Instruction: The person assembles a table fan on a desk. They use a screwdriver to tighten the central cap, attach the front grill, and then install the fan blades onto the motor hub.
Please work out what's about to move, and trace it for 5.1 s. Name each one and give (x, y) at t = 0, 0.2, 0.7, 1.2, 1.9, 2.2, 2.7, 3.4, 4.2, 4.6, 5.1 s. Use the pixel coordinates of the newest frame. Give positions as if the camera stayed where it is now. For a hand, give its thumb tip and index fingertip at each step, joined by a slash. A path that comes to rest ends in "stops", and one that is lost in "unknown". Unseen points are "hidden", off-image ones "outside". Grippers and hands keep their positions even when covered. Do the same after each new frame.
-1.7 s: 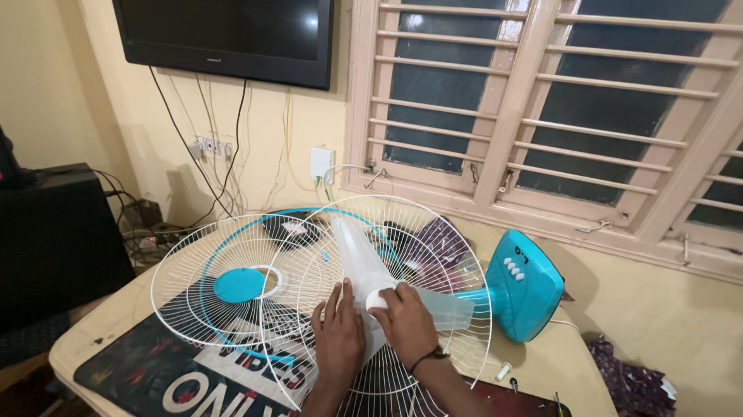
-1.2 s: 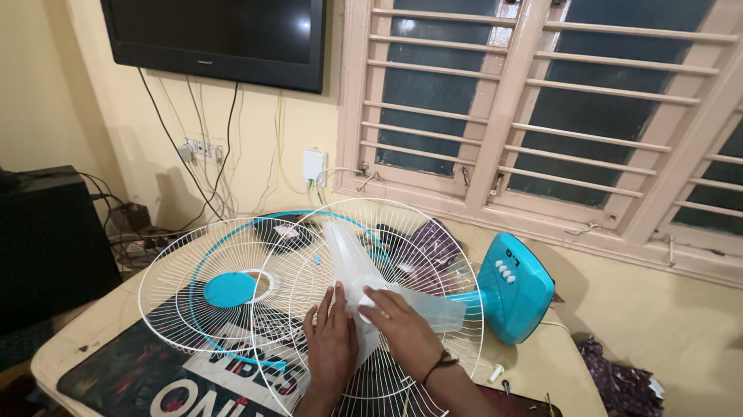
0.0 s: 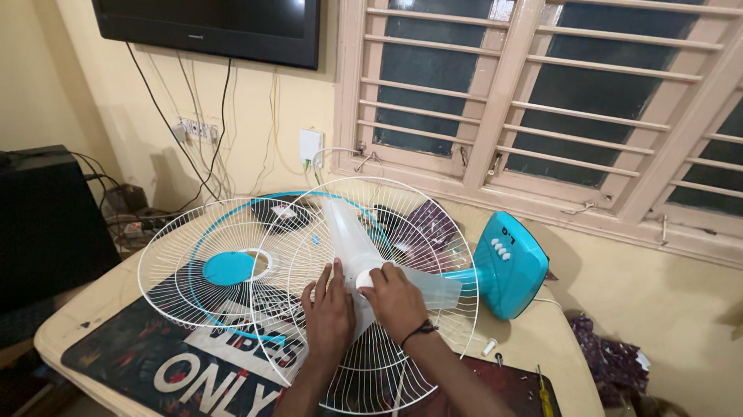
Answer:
right hand: (359, 290)/(372, 277) (369, 299)/(364, 269) (377, 304)/(360, 284) (362, 291)/(372, 277) (379, 300)/(356, 275) (384, 300)/(362, 281) (364, 294)/(369, 278) (381, 297)/(375, 267) (383, 310)/(360, 288) (375, 301)/(362, 287) (360, 294)/(373, 284)

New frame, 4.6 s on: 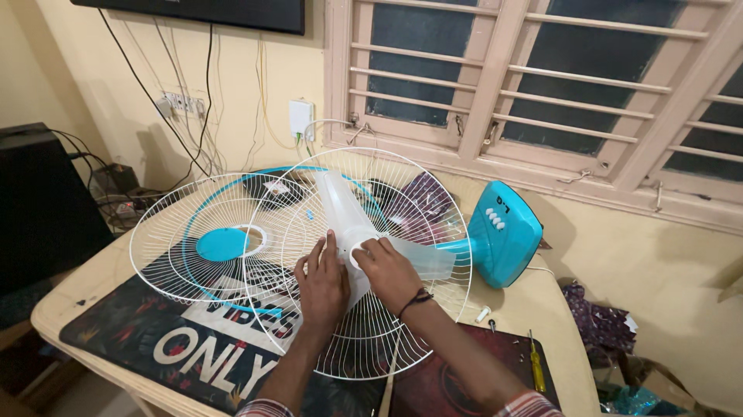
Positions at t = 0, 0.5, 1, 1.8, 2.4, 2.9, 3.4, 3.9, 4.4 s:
right hand: (369, 269)/(356, 255) (354, 262)/(367, 253) (371, 266)/(373, 236) (381, 268)/(363, 246) (372, 272)/(345, 252) (369, 274)/(352, 258) (370, 272)/(351, 256) (358, 265)/(359, 248) (356, 264)/(365, 249)

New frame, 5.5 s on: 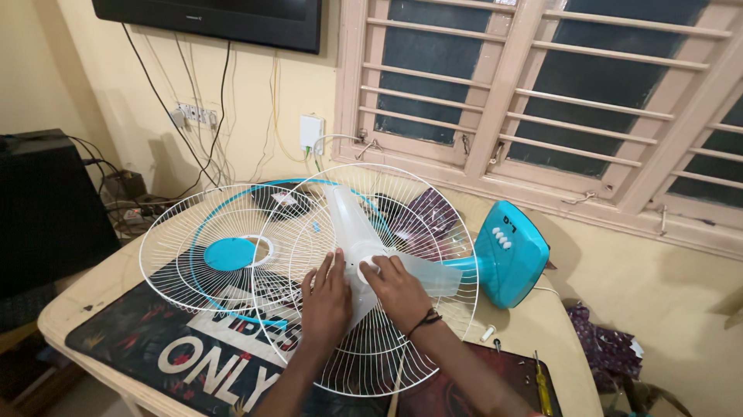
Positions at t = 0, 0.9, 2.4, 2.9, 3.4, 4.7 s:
left hand: (346, 282)/(338, 254) (346, 288)/(341, 262) (364, 292)/(327, 254) (363, 295)/(339, 267) stops
right hand: (379, 285)/(363, 263) (371, 281)/(367, 260) (383, 288)/(360, 268) (380, 286)/(364, 265) (367, 276)/(371, 259) (380, 292)/(363, 274)

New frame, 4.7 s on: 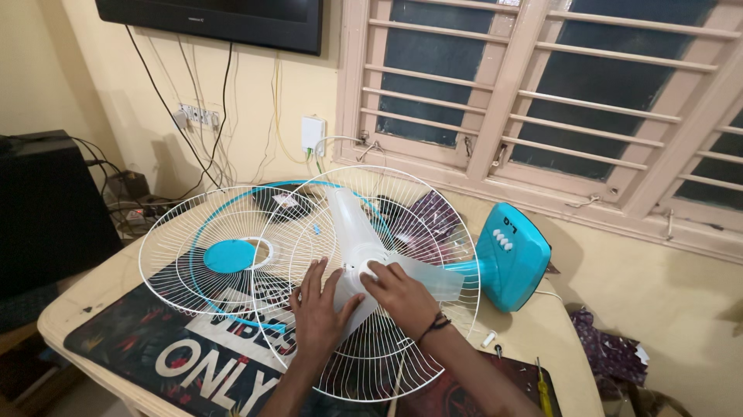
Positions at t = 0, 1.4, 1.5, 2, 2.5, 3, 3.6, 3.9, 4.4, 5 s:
round white plastic cap: (370, 276) (420, 280) (424, 279) (415, 288) (449, 304) (516, 334) (507, 367) (501, 369) stops
left hand: (363, 300)/(340, 271) (373, 289)/(365, 266) (383, 289)/(378, 269) (408, 290)/(408, 284) (439, 302)/(437, 302) (442, 303)/(440, 298) (420, 325)/(425, 303) (419, 326)/(424, 303) (421, 328)/(424, 304) (407, 320)/(407, 302)
right hand: (381, 295)/(364, 276) (422, 292)/(427, 274) (420, 294)/(427, 279) (418, 305)/(420, 288) (452, 326)/(452, 310) (518, 352)/(523, 344) (509, 380)/(514, 373) (503, 382)/(507, 375) (509, 376)/(510, 372) (473, 328)/(474, 323)

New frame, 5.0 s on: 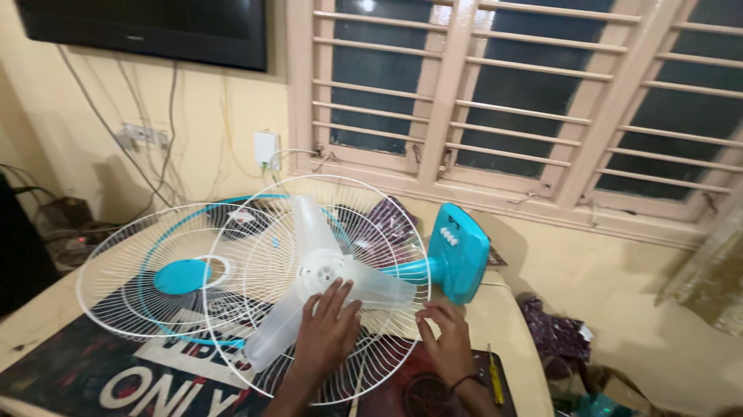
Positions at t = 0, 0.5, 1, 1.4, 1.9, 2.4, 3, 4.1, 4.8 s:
left hand: (357, 320)/(356, 303) (306, 280)/(293, 261) (307, 283)/(298, 271) (317, 280)/(300, 268) (322, 281)/(304, 271) (324, 283)/(307, 273) (324, 282)/(307, 272) (308, 282)/(290, 260) (333, 312)/(300, 259)
right hand: (418, 320)/(419, 315) (379, 296)/(376, 286) (357, 277)/(363, 252) (355, 286)/(358, 262) (358, 292)/(361, 283) (358, 293)/(362, 289) (358, 293)/(363, 288) (360, 296)/(360, 283) (363, 294)/(364, 294)

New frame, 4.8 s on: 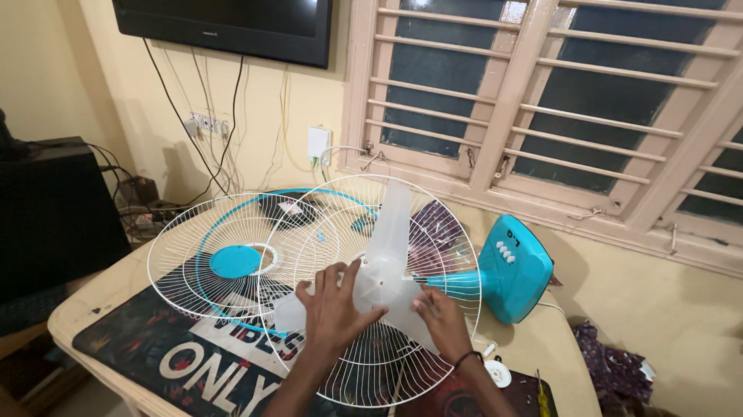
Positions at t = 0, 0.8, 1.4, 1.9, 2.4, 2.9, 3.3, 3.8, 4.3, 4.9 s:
translucent three-blade fan propeller: (381, 281) (369, 269) (306, 274) (181, 236) (217, 252) (238, 264) (246, 258) (256, 255) (253, 258) (262, 260)
left hand: (385, 316)/(356, 259) (296, 281)/(270, 263) (232, 311)/(238, 317) (152, 318)/(170, 318) (179, 315)/(194, 317) (201, 307)/(211, 306) (214, 284)/(210, 278) (241, 290)/(221, 281) (251, 293)/(220, 295) (258, 297)/(227, 292)
right hand: (415, 301)/(416, 302) (414, 301)/(412, 304) (365, 287)/(370, 277) (342, 281)/(353, 258) (337, 294)/(340, 276) (332, 289)/(335, 273) (334, 291)/(336, 275) (337, 292)/(339, 278) (335, 296)/(335, 284) (351, 289)/(350, 278)

